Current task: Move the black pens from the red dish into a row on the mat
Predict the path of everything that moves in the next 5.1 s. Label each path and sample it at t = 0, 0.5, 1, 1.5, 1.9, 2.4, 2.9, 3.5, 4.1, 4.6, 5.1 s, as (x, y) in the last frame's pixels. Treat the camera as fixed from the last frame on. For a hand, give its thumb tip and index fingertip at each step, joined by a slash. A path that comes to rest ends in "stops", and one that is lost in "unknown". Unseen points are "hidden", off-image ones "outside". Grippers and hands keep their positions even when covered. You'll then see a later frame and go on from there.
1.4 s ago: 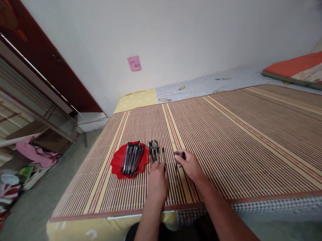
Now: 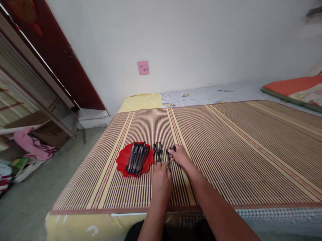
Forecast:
left hand: (166, 169)/(169, 166) (169, 173)/(171, 167) (173, 173)/(172, 169) (175, 174)/(175, 168) (175, 174)/(175, 169) (176, 173)/(175, 169) (173, 172)/(172, 170) (170, 169)/(170, 166) outside/(145, 233) outside unknown
right hand: (168, 150)/(169, 151) (170, 151)/(169, 150) (172, 145)/(170, 142) (169, 146)/(168, 142) (163, 142)/(162, 139) (172, 147)/(170, 146) (171, 158)/(167, 157) (180, 154)/(173, 152) outside outside outside

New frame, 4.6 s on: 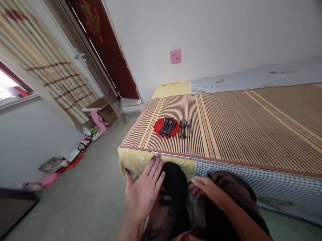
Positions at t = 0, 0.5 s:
left hand: (128, 170)/(154, 158) (130, 179)/(157, 166)
right hand: (190, 180)/(188, 185) (215, 167)/(185, 172)

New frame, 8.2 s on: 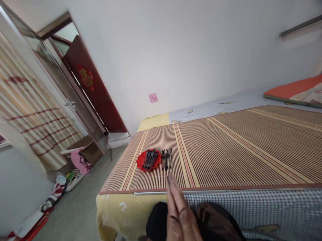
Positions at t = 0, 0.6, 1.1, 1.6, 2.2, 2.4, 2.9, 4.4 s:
black pen: hidden hidden hidden (149, 157) (168, 153) (177, 155) (184, 159) (179, 167)

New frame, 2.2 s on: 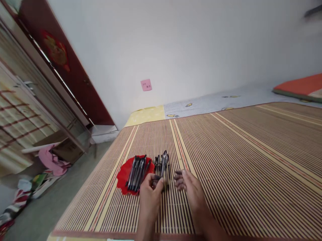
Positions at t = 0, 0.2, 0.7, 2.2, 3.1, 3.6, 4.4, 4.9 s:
black pen: (164, 167) (178, 171) (188, 180) (182, 193) (183, 206) (181, 187) (168, 175) (170, 173)
thin black pen refill: hidden hidden hidden hidden (187, 183) (211, 179) (177, 177) (176, 175)
left hand: (162, 177)/(160, 180) (178, 183)/(173, 186) (189, 189)/(184, 196) (181, 184)/(186, 193) (186, 187)/(187, 199) (182, 185)/(183, 195) (163, 180)/(167, 175) (174, 188)/(177, 182)
right hand: (183, 170)/(176, 174) (187, 166)/(182, 168) (188, 167)/(189, 172) (182, 174)/(183, 177) (188, 169)/(187, 171) (210, 162)/(213, 166) (172, 163)/(175, 165) (172, 159)/(172, 160)

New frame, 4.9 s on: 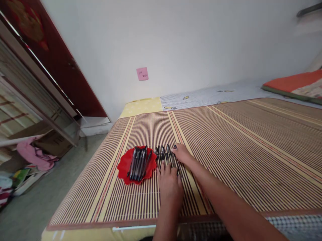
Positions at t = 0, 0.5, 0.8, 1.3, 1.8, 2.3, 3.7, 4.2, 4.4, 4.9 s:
left hand: (176, 176)/(179, 171) (182, 178)/(187, 172) (182, 179)/(184, 172) (183, 178)/(184, 172) (182, 176)/(184, 171) (192, 187)/(200, 190) (230, 210)/(218, 178) (213, 194)/(198, 167) (207, 190)/(190, 162) (162, 171)/(182, 160)
right hand: (172, 149)/(173, 150) (178, 148)/(175, 147) (174, 146)/(173, 146) (174, 147)/(174, 145) (170, 145)/(168, 144) (186, 160)/(174, 168) (196, 161)/(187, 156) unknown

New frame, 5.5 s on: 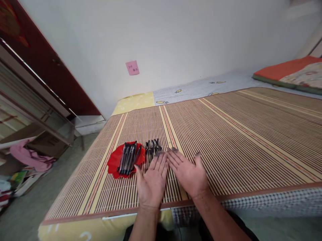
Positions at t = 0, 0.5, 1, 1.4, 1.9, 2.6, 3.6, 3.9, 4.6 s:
black pen: hidden (123, 158) (123, 158) (123, 158) (125, 155) (177, 163) (172, 169) (171, 171) (169, 170)
left hand: (137, 163)/(157, 153) (151, 161)/(165, 160) (145, 163)/(145, 162) (131, 163)/(131, 162) (134, 162)/(130, 162) (174, 171)/(171, 174) (173, 171)/(173, 174) (174, 173)/(171, 170) (172, 170)/(173, 174)
right hand: (196, 151)/(174, 147) (193, 152)/(177, 153) (191, 152)/(179, 156) (188, 151)/(177, 157) (187, 151)/(177, 157) (177, 153)/(176, 156) (178, 153)/(176, 157) (172, 158)/(174, 164) (173, 159)/(170, 162)

